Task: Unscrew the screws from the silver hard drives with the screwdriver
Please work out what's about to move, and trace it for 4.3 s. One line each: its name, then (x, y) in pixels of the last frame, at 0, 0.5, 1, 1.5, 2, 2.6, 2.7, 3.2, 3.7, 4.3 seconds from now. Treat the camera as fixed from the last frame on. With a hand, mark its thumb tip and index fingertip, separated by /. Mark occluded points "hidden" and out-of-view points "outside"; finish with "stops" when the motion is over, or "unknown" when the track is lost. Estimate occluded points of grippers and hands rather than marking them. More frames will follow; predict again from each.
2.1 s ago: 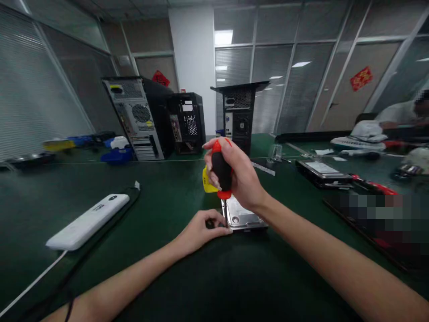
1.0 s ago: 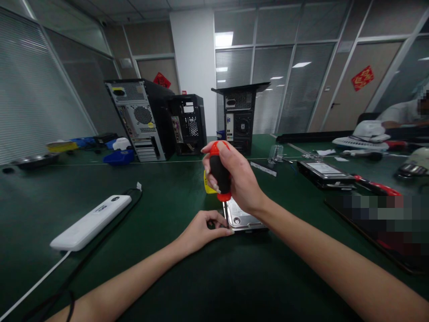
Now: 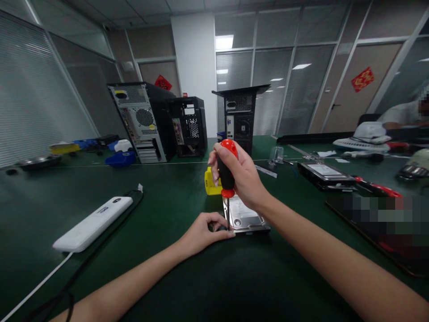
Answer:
red and black screwdriver: (228, 183) (228, 182) (228, 182) (226, 183) (223, 184) (236, 182) (233, 181) (230, 183) (236, 185) (237, 184)
right hand: (218, 149)/(218, 153) (229, 143)/(217, 144) (230, 143)/(218, 143) (226, 147)/(214, 148) (209, 151)/(213, 150) (234, 163)/(210, 154) (228, 165)/(209, 156) (210, 174)/(207, 165) (233, 176)/(207, 161) (225, 159)/(213, 157)

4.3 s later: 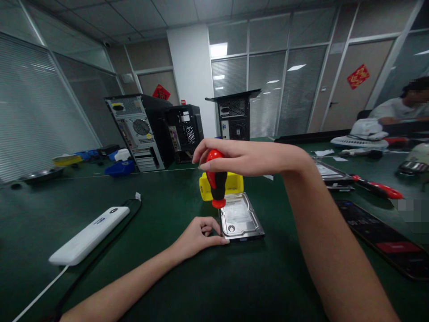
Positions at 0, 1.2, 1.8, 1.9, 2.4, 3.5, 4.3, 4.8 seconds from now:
right hand: (204, 168)/(195, 167) (194, 182)/(202, 173) (206, 183)/(194, 177) (206, 184)/(196, 180) (200, 183)/(205, 172) (197, 181)/(209, 177) (198, 154)/(207, 170) (189, 162)/(211, 178)

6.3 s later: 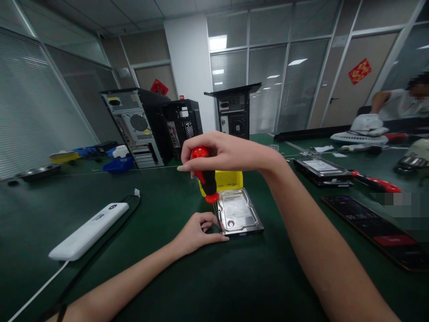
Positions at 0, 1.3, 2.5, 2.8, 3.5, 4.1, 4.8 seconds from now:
right hand: (184, 170)/(188, 174) (195, 172)/(198, 169) (197, 149)/(209, 160) (190, 152)/(197, 167) (179, 161)/(195, 169) (179, 168)/(198, 175) (188, 154)/(189, 171)

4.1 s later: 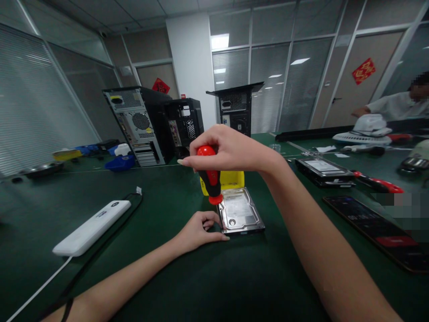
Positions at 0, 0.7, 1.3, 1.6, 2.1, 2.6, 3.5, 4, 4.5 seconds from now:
left hand: (229, 239)/(225, 231) (229, 240)/(224, 231) (229, 239)/(224, 231) (229, 239)/(225, 231) (229, 239)/(224, 230) (229, 240)/(222, 227) (229, 239)/(221, 226) (229, 238)/(221, 227) (210, 210)/(212, 195)
right hand: (183, 166)/(201, 173) (192, 152)/(192, 169) (181, 157)/(193, 177) (181, 156)/(195, 170) (188, 152)/(193, 164) (183, 162)/(193, 171) (183, 165)/(193, 175) (183, 149)/(192, 169) (187, 161)/(196, 164)

